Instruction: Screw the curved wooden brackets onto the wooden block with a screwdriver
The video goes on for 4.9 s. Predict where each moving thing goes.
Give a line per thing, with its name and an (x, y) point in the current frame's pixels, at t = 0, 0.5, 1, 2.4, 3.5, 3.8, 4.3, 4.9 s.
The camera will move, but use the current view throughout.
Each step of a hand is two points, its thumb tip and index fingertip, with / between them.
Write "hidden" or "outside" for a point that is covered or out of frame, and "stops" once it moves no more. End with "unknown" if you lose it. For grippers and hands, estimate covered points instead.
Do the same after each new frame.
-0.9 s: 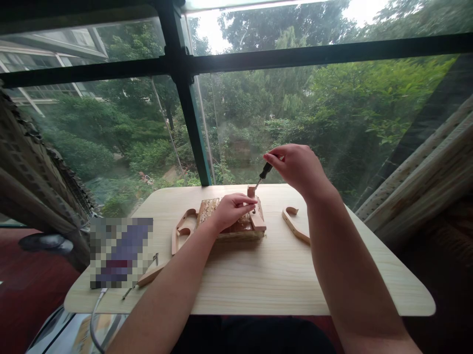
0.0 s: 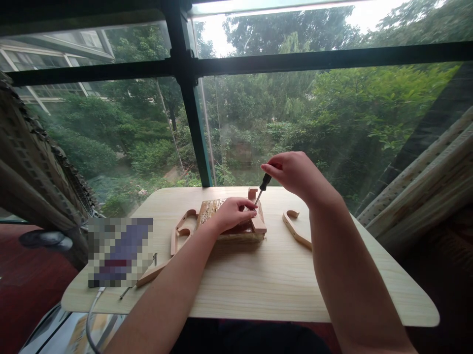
black-handled screwdriver: (263, 187) (260, 189) (260, 191) (271, 203) (271, 203) (269, 208) (267, 210) (264, 207)
right hand: (263, 165)/(267, 175) (258, 170)/(262, 177) (256, 172)/(260, 178) (275, 190)/(284, 198) (283, 200)/(283, 200) (271, 193)/(292, 210) (261, 195)/(286, 211) (258, 191)/(279, 205)

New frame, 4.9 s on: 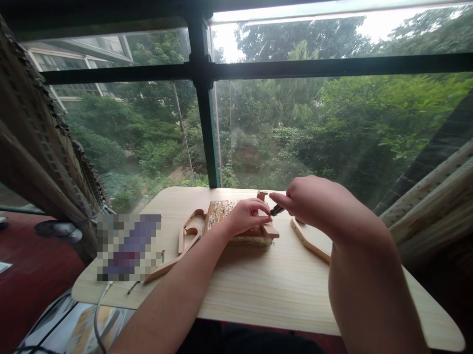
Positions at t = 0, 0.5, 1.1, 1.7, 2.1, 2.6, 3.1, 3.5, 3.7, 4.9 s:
black-handled screwdriver: (276, 210) (274, 211) (275, 207) (274, 205) (273, 202) (273, 207) (271, 204) (271, 203) (270, 204) (269, 200)
left hand: (275, 220)/(271, 217) (271, 217)/(271, 213) (270, 217)/(270, 214) (270, 215)/(271, 211) (270, 213)/(270, 213) (270, 217)/(269, 214) (270, 215)/(270, 212) (271, 213)/(270, 215) (272, 214)/(270, 216) (268, 211)/(271, 213)
right hand: (271, 194)/(291, 209) (272, 200)/(289, 206) (271, 193)/(288, 200) (271, 194)/(288, 202) (281, 197)/(283, 199) (270, 195)/(291, 204) (272, 193)/(288, 204) (272, 193)/(277, 198) (266, 191)/(283, 199) (268, 189)/(271, 187)

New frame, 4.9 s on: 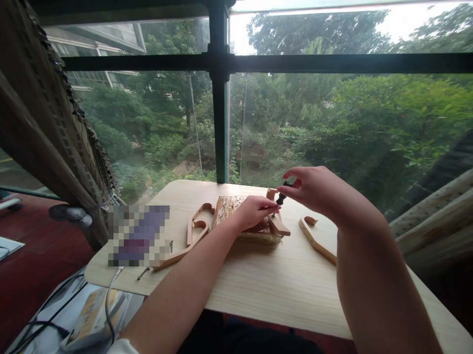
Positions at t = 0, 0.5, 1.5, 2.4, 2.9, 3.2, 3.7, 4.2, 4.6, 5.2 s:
black-handled screwdriver: (282, 198) (281, 199) (279, 201) (281, 202) (311, 219) (318, 207) (303, 208) (280, 208) (276, 209) (285, 215)
curved wooden bracket: (313, 242) (313, 242) (313, 242) (313, 242) (313, 240) (315, 212) (251, 183) (251, 185) (253, 197) (257, 204)
left hand: (279, 210)/(281, 211) (280, 211)/(279, 214) (281, 212)/(278, 215) (280, 213)/(282, 218) (264, 223)/(252, 198) (262, 232)/(253, 204) (255, 214)/(247, 186) (242, 197)/(241, 193) (257, 224)/(241, 218) (242, 201)/(251, 193)
right hand: (282, 187)/(285, 185) (278, 189)/(286, 189) (275, 184)/(291, 199) (274, 185)/(278, 197) (303, 223)/(311, 225) (307, 209)/(307, 213) (258, 195)/(248, 196) (260, 187)/(255, 177) (260, 186)/(261, 188) (262, 187)/(256, 191)

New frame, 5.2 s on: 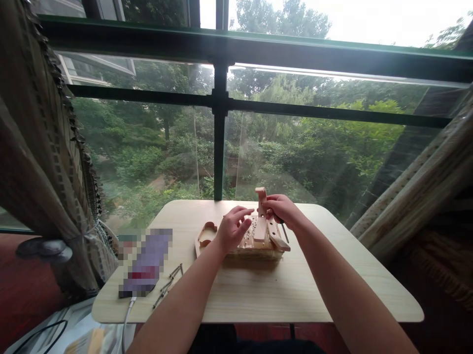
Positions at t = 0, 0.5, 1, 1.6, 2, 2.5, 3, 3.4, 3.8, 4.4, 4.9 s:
black-handled screwdriver: (283, 227) (298, 225) (310, 224) (300, 230) (295, 221) (280, 220) stops
curved wooden bracket: (261, 220) (257, 230) (253, 232) (258, 232) stops
left hand: (252, 219)/(255, 211) (250, 223)/(251, 224) (249, 221)/(254, 218) (250, 229)/(260, 221) (237, 215)/(245, 215) (185, 248)/(187, 242) (172, 262)/(174, 263) (174, 257)/(175, 260) (174, 244)/(173, 247) (253, 220)/(257, 222) (240, 222)/(242, 223)
right hand: (262, 205)/(257, 208) (253, 225)/(259, 230) (294, 213)/(285, 206) (285, 222)/(277, 222) (285, 225)/(274, 217) (278, 221)/(272, 216) (277, 222)/(271, 216) (277, 223)/(271, 218) stops

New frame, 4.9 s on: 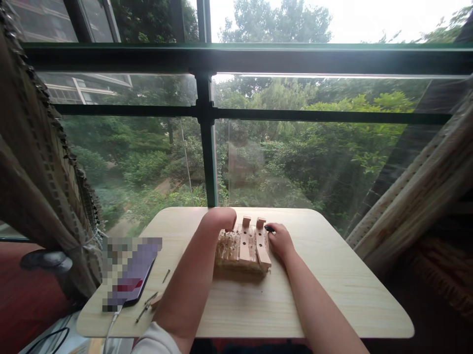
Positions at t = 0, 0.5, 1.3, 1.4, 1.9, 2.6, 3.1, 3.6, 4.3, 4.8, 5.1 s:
black-handled screwdriver: (272, 230) (271, 231) (272, 231) (272, 231) (272, 232) (272, 231) (272, 230) (257, 210) (255, 217) stops
left hand: (227, 232)/(230, 232) (239, 231)/(241, 231) (241, 229)/(248, 233) (241, 229)/(248, 232) (244, 231)/(246, 232) (234, 248)/(243, 235) (234, 247)/(245, 233) (243, 245)/(243, 232) stops
right hand: (271, 233)/(263, 228) (271, 233)/(263, 228) (271, 234)/(263, 228) (271, 233)/(263, 228) (271, 234)/(263, 229) (271, 233)/(264, 228) (272, 232)/(264, 228) (258, 208)/(260, 182) (258, 216)/(256, 213) (255, 218)/(253, 214) (251, 218)/(251, 215)

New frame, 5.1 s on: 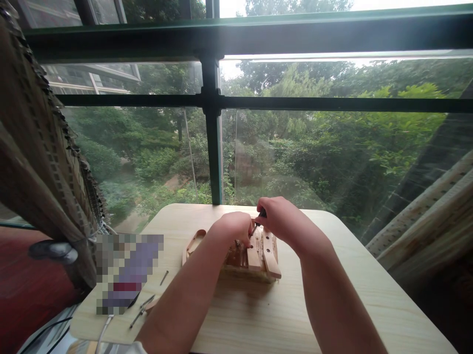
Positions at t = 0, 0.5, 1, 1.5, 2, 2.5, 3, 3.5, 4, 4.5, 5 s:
black-handled screwdriver: (259, 218) (259, 219) (249, 222) (252, 220) (255, 218) (256, 217) (258, 214) (269, 207) (267, 218) (266, 219) (261, 216)
right hand: (259, 220)/(258, 215) (255, 221)/(259, 227) (253, 221)/(243, 223) (247, 216)/(256, 217) (252, 209)/(259, 212) (253, 202)/(260, 207) (257, 200)/(263, 206) (271, 191)/(279, 200) (269, 202)/(278, 212) (267, 202)/(278, 213) (262, 200)/(271, 209)

